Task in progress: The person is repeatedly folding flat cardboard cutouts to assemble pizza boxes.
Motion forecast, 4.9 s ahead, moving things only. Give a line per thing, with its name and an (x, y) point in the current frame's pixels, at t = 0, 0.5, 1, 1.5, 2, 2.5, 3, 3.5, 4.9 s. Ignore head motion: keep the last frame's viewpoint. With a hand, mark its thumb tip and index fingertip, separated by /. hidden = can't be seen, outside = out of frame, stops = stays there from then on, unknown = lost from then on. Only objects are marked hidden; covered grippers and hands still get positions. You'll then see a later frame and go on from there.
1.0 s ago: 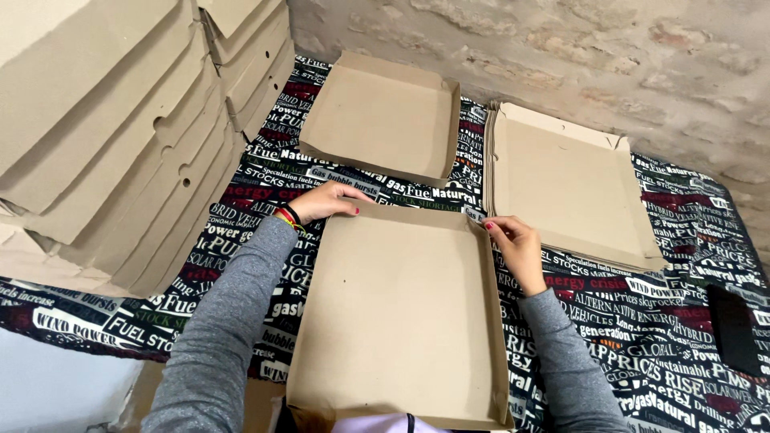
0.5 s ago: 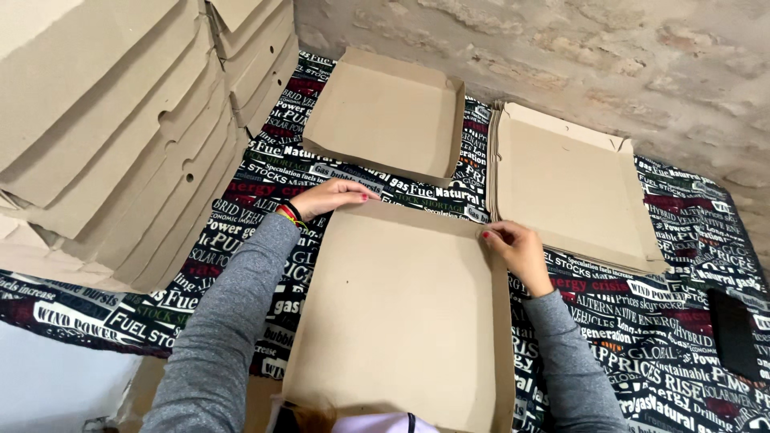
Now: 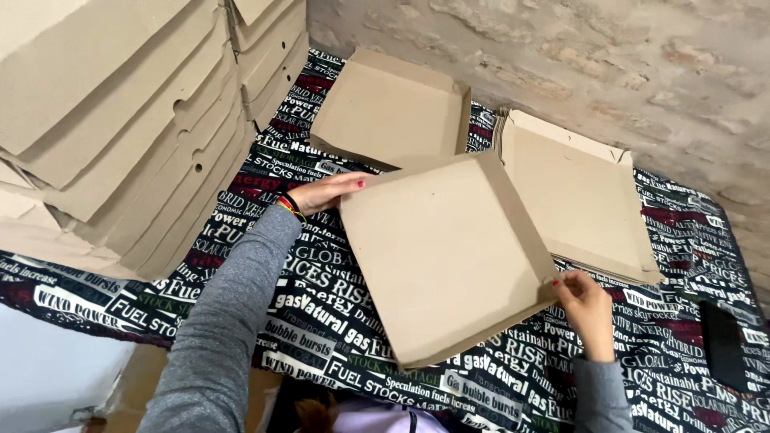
cardboard pizza box lid: (445, 256) (448, 276) (585, 213) (643, 157) (435, 251) (419, 238) (425, 209) (428, 202) (428, 193)
cardboard pizza box base: (392, 111) (392, 111) (394, 122) (412, 228) (423, 223) (423, 223) hidden hidden hidden
left hand: (364, 183)/(373, 176) (371, 176)/(385, 173) (361, 171)/(378, 172) (395, 319)/(403, 293) (348, 319)/(348, 212) (344, 321)/(360, 231) (344, 264)/(356, 229) (325, 241)/(355, 224) (337, 230)/(343, 203)
right hand: (553, 287)/(553, 279) (533, 339)/(533, 332) (590, 338)/(592, 337) (648, 295)/(670, 285) (526, 317)/(535, 311) (461, 343)/(474, 297) (483, 308)/(494, 278) (494, 299)/(488, 281) (460, 246)/(472, 226)

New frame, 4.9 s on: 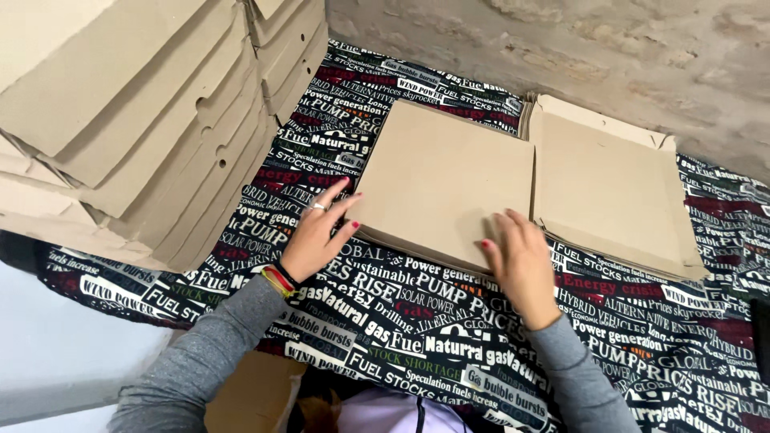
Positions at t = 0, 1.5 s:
cardboard pizza box lid: (448, 184) outside
left hand: (355, 222)/(361, 195) outside
right hand: (481, 238)/(494, 218) (534, 265)/(529, 230)

